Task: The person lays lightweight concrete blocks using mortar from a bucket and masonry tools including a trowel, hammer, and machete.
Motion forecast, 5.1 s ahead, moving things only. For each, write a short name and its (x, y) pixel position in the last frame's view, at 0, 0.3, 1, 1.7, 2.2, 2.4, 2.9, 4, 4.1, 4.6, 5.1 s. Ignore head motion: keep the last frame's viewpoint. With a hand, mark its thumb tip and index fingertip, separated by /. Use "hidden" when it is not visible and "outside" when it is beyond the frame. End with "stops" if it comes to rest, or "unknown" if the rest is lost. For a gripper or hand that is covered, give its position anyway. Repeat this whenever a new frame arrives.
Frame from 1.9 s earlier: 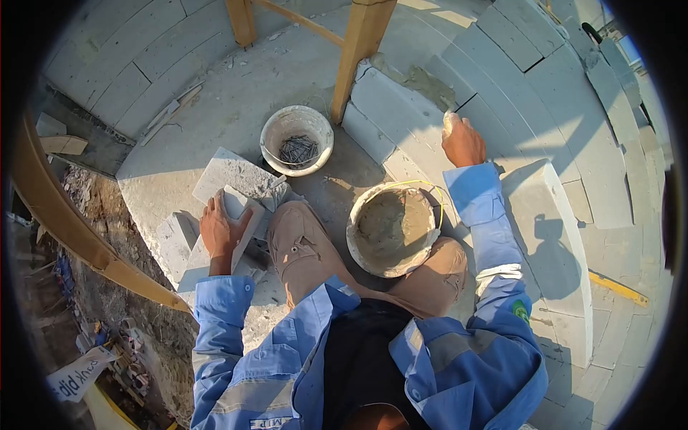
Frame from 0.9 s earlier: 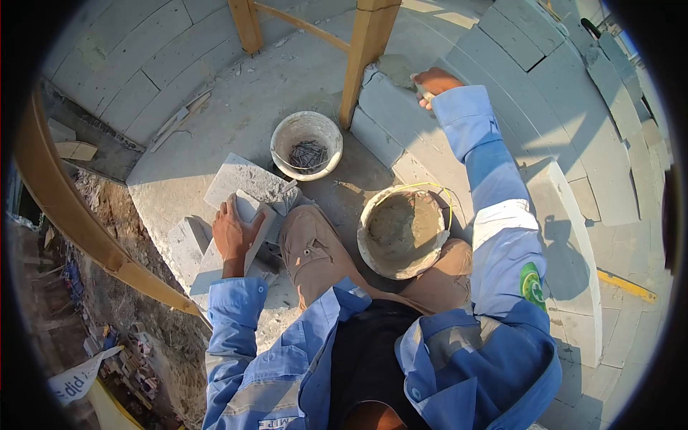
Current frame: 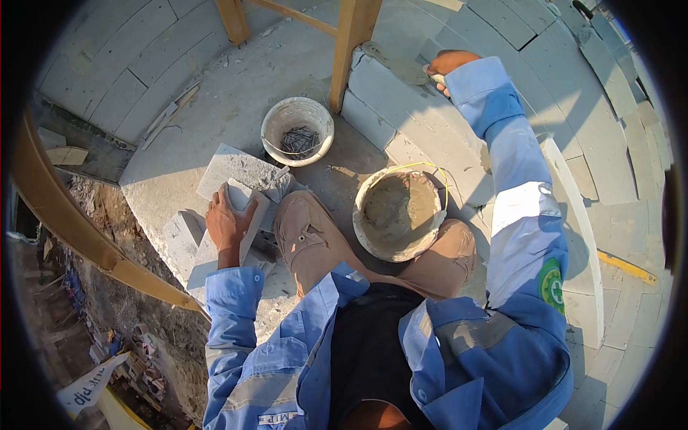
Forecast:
mortar-covered trowel with wooden handle: (413, 73) (428, 91) (426, 85) (401, 62) (433, 95) (447, 108) (449, 115) (387, 71) (390, 80) (412, 66) (400, 53)
right hand: (428, 70)/(436, 75) (445, 89)/(452, 97) (443, 82)/(447, 94) (421, 54)/(420, 49) (447, 98)/(456, 98) (460, 113)/(468, 119) (456, 127)/(459, 136) (381, 96)/(393, 93) (389, 99)/(398, 99) (424, 66)/(427, 76) (414, 49)/(409, 40)

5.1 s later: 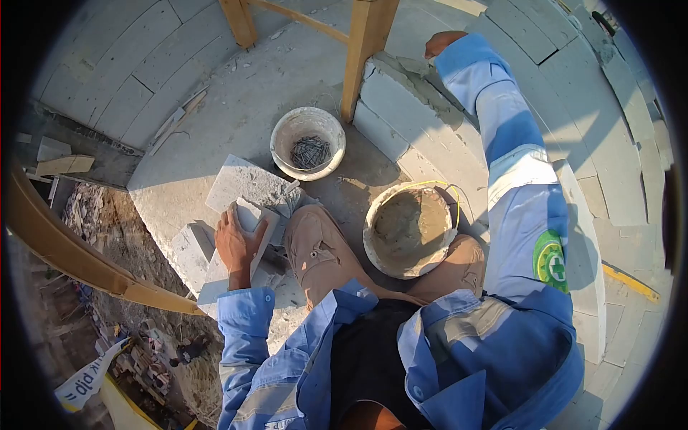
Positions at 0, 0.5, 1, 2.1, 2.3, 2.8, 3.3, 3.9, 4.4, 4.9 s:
mortar-covered trowel with wooden handle: (416, 66) (453, 115) (441, 130) (455, 124) (472, 144) (456, 152) (426, 108) (387, 66) (449, 126) (466, 140)
right hand: (430, 62)/(425, 52) (460, 130)/(459, 143) (448, 153)/(451, 152) (463, 131)/(476, 138) (482, 152)/(490, 162) (455, 181)/(461, 179) (429, 122)/(427, 135) (402, 84)/(398, 80) (460, 143)/(464, 139) (458, 161)/(463, 157)

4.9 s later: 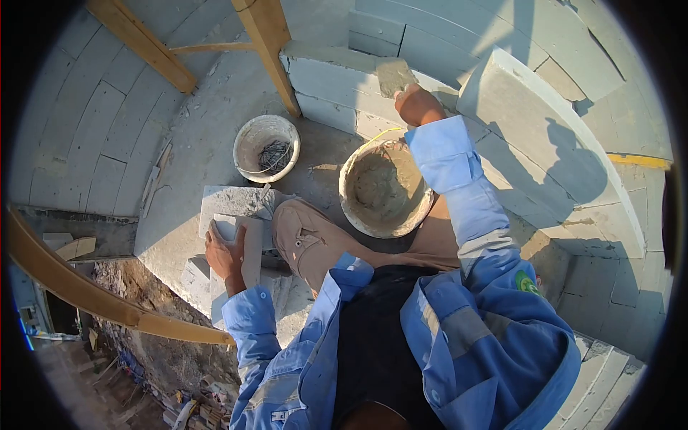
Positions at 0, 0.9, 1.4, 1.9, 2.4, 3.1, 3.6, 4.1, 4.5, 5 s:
mortar-covered trowel with wooden handle: (396, 78) (372, 188) (403, 164) (422, 77) (400, 88) (354, 66) (397, 175) (372, 192) (379, 190) (393, 176)
cut lightweight concrete block: (238, 258) (238, 258) (240, 255) (238, 255) (235, 255) (235, 256) (239, 254) (228, 265) (217, 222) (220, 232)
left hand: (243, 226)/(212, 221) (242, 226)/(212, 221) (243, 227)/(211, 222) (242, 225)/(210, 220) (241, 226)/(210, 221) (242, 227)/(211, 222) (245, 230)/(212, 223) (226, 268)/(187, 268) (207, 236)/(180, 238) (216, 256)/(182, 259)
right hand: (397, 101)/(403, 96) (381, 206)/(384, 200) (417, 201)/(422, 189) (445, 120)/(445, 98) (413, 100)/(407, 110) (353, 74)/(358, 83) (412, 207)/(417, 197) (379, 210)/(384, 206) (392, 211)/(394, 212) (410, 216)/(416, 209)

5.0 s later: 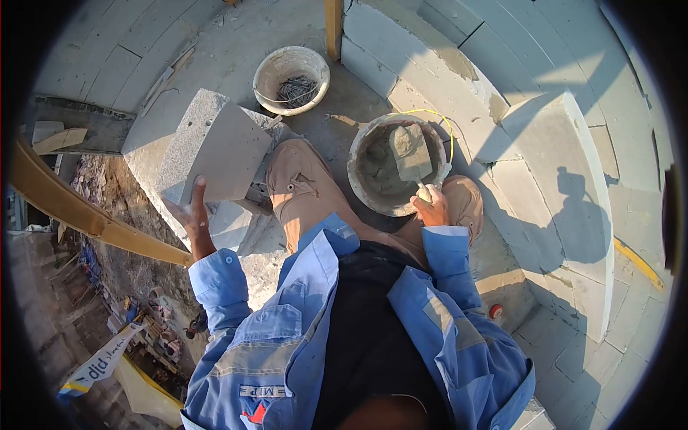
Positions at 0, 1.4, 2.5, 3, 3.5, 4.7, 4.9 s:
mortar-covered trowel with wooden handle: (412, 157) (191, 139) (218, 163) (219, 185) (240, 88) (238, 140) (273, 106)
cut lightweight concrete block: (215, 153) (201, 153) (221, 143) (227, 136) (218, 141) (202, 131) (203, 129)
left hand: (202, 177)/(166, 171) (211, 181)/(173, 166) (243, 161)/(195, 157) (247, 156)/(203, 151) (243, 157)/(196, 155) (230, 155)/(192, 153) (228, 159)/(193, 156)
right hand: (412, 202)/(421, 198) (247, 120)/(230, 109) (252, 169)/(293, 174) (263, 208)/(281, 193) (280, 79)/(304, 94) (274, 157)/(287, 167) (305, 129)/(314, 141)

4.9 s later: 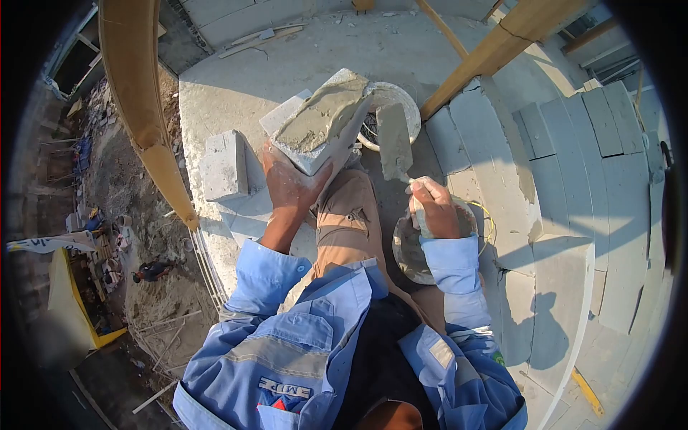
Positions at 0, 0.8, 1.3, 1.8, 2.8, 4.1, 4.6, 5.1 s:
mortar-covered trowel with wooden handle: (396, 146) (393, 98) (434, 109) (384, 147) (427, 125) (392, 151) (410, 162) (413, 145)
cut lightweight concrete block: (320, 121) (340, 123) (342, 132) (354, 134) (342, 128) (375, 115) (375, 110) (361, 109)
left hand: (330, 165)/(292, 138) (340, 165)/(301, 129) (342, 176)/(304, 140) (354, 176)/(318, 139) (344, 169)/(307, 135) (377, 153)/(352, 115) (378, 145)/(342, 113) (369, 144)/(329, 109)
right hand: (415, 184)/(412, 196) (402, 148)/(411, 132) (434, 168)/(445, 153) (418, 195)/(425, 179) (423, 167)/(438, 152) (420, 208)/(428, 190) (421, 215)/(434, 206) (390, 196)/(394, 188)

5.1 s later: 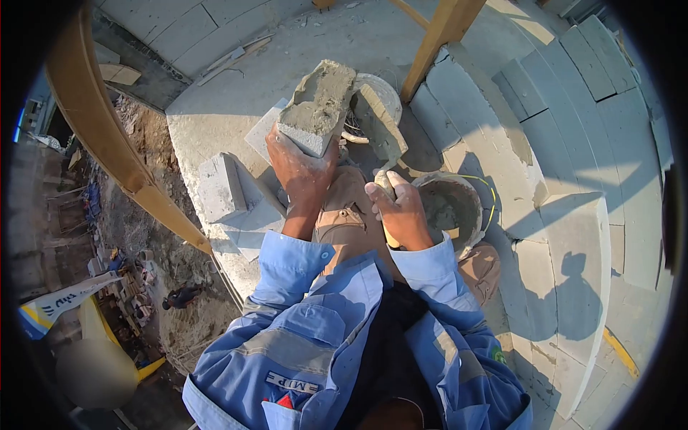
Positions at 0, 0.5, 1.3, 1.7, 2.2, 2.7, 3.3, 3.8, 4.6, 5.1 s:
mortar-covered trowel with wooden handle: (382, 131) (403, 152) (367, 104) (393, 124) (358, 112) (386, 96) (378, 76) (360, 116) (338, 165) (407, 100)
cut lightweight concrete block: (318, 109) (340, 103) (318, 111) (305, 109) (315, 121) (323, 133) (331, 142) (329, 155) (336, 138) (341, 137)
left hand: (336, 141)/(287, 118) (349, 136)/(309, 105) (333, 143)/(290, 117) (317, 144)/(274, 118) (329, 154)/(285, 128) (330, 170)/(287, 142) (337, 178)/(293, 148) (341, 180)/(305, 150) (342, 176)/(309, 146) (343, 171)/(307, 141)
right hand: (367, 187)/(374, 178) (427, 207)/(429, 227) (354, 155)/(365, 143) (389, 180)/(398, 164) (388, 180)/(397, 156) (425, 162)/(431, 141) (428, 126)/(432, 107) (430, 159)/(421, 129) (408, 216)/(407, 193) (424, 172)/(431, 149)

